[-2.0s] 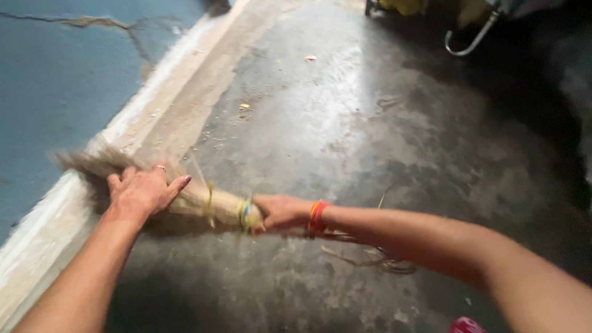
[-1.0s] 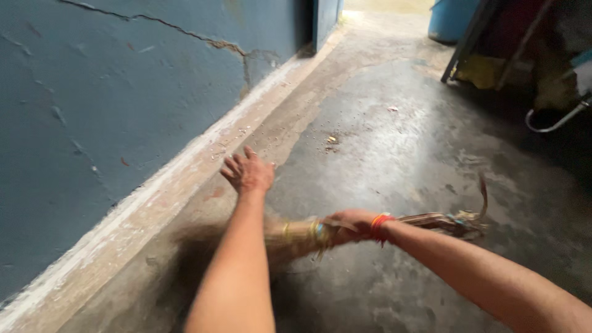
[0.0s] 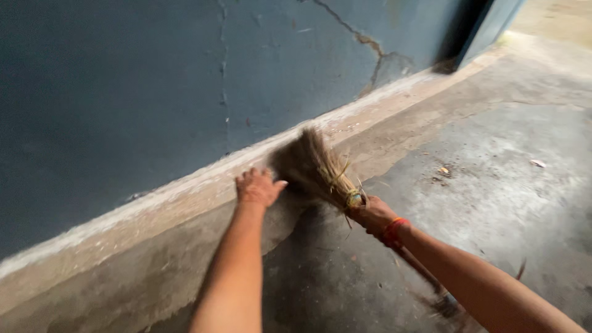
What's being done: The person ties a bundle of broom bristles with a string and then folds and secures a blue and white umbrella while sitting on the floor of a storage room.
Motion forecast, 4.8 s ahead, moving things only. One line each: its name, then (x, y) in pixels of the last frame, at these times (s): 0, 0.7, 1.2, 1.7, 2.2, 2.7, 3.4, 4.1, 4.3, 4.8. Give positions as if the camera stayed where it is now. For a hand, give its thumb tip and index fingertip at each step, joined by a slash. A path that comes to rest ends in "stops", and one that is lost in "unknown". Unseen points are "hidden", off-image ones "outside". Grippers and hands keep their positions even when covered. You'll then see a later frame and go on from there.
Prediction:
straw hand broom: (350, 198) (291, 205) (283, 231) (343, 186) (337, 202) (378, 163) (410, 163) (394, 181) (388, 176) (362, 212)
left hand: (286, 181)/(265, 167) (263, 220)/(246, 220) (249, 221)/(233, 220) (279, 207)/(269, 200) (298, 197)/(287, 188) (282, 201)/(270, 191) (291, 199)/(280, 189) (310, 200)/(299, 192) (293, 204)/(280, 195) (283, 211)/(272, 202)
right hand: (350, 211)/(353, 218) (295, 208)/(296, 214) (293, 242)/(292, 222) (349, 191)/(352, 201) (345, 201)/(340, 197) (369, 170)/(370, 168) (406, 175)/(415, 167) (389, 191)/(396, 194) (386, 193)/(391, 186) (378, 226)/(385, 227)

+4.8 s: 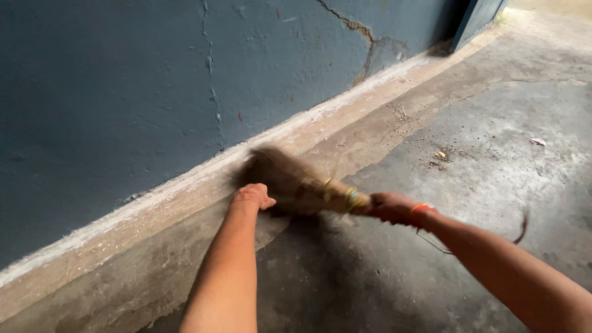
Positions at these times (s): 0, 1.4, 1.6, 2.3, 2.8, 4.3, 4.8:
straw hand broom: (350, 200) (308, 159) (313, 162) (370, 153) (362, 175) (373, 140) (363, 157)
left hand: (273, 202)/(263, 194) (320, 148)/(319, 169) (324, 157)/(318, 165) (333, 152)/(311, 140) (318, 189)/(313, 161) (308, 184)/(305, 164) (335, 183)/(332, 154)
right hand: (366, 213)/(373, 214) (316, 179)/(324, 183) (322, 175)/(321, 180) (350, 157)/(354, 163) (367, 185)/(371, 192) (359, 145)/(362, 149) (377, 160)/(376, 165)

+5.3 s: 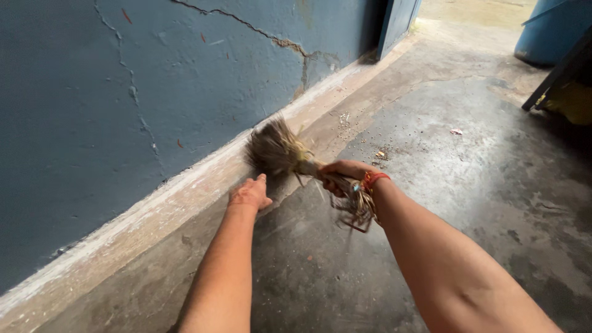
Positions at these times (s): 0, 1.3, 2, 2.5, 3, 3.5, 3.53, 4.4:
straw hand broom: (307, 166) (316, 154) (315, 160) (308, 160) (363, 163) (419, 140) (419, 150) outside
left hand: (270, 201)/(261, 176) (270, 199)/(265, 172) (280, 197)/(275, 169) (283, 193)/(276, 164) (319, 204)/(310, 175) (371, 215)/(352, 181) (373, 215)/(355, 182) (398, 283)/(432, 247)
right hand: (322, 168)/(323, 176) (316, 158)/(316, 165) (326, 162)/(325, 167) (325, 170)/(317, 167) (391, 184)/(376, 181) (457, 174)/(438, 153) (467, 183)/(446, 169) outside

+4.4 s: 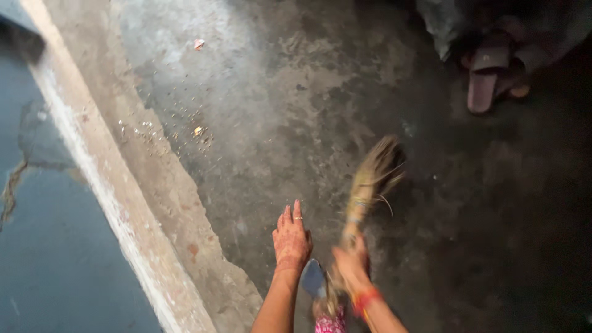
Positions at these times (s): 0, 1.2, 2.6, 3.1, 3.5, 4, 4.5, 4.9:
straw hand broom: (357, 211) (467, 238) (497, 319) outside (513, 324) outside (543, 293) outside
left hand: (308, 233)/(295, 201) (433, 251)/(444, 223) (474, 305)/(492, 286) (487, 299)/(503, 278) (475, 307)/(490, 287) (487, 296)/(503, 276) (525, 288)/(515, 276) (492, 279)/(502, 257)
right hand: (334, 250)/(353, 230) (455, 295)/(466, 266) outside/(478, 332) outside outside outside outside/(518, 312) outside

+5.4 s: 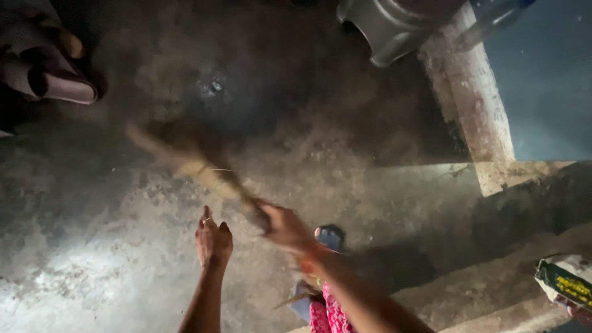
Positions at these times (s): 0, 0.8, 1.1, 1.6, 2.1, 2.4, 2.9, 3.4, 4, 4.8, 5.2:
straw hand broom: (227, 188) (260, 212) (420, 185) (307, 223) (409, 182) (465, 190) (321, 212) (405, 232) (386, 218) (293, 284) outside
left hand: (223, 222)/(204, 204) (256, 246)/(237, 226) (280, 237)/(264, 213) (310, 242)/(294, 224) (336, 253)/(322, 238) (330, 253)/(315, 240) (320, 248)/(304, 228) (325, 271)/(307, 253) (281, 292)/(261, 277) outside outside
right hand: (256, 233)/(254, 203) (282, 261)/(280, 230) (404, 211)/(409, 195) (344, 268)/(335, 246) (420, 214)/(428, 207) (460, 234)/(459, 213) (362, 266)/(355, 243) (394, 276)/(398, 261) (381, 262)/(388, 241) outside/(315, 306) outside

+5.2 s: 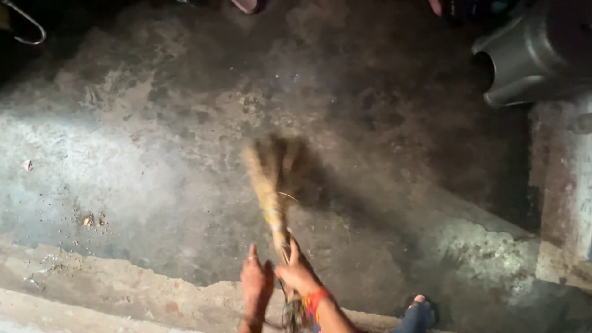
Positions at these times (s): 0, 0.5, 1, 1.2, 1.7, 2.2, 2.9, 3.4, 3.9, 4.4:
straw hand broom: (276, 222) (412, 203) (251, 165) (320, 140) (290, 126) (350, 96) (235, 80) (171, 96) (186, 89) (131, 63)
left hand: (270, 263)/(253, 245) (279, 244)/(261, 225) (267, 203)/(247, 186) (267, 183)/(246, 167) (264, 176)/(243, 162) (242, 158)/(222, 144) (194, 133)/(177, 117) (166, 148)/(150, 133) (130, 138)/(110, 128) (108, 147)/(86, 144)
right hand: (285, 266)/(300, 237) (403, 240)/(407, 230) (285, 205)/(277, 182) (342, 186)/(344, 155) (299, 157)/(304, 132) (350, 136)/(361, 119) (241, 126)/(255, 103) (181, 125)/(193, 103) (187, 119)/(195, 100) (149, 98)/(156, 74)

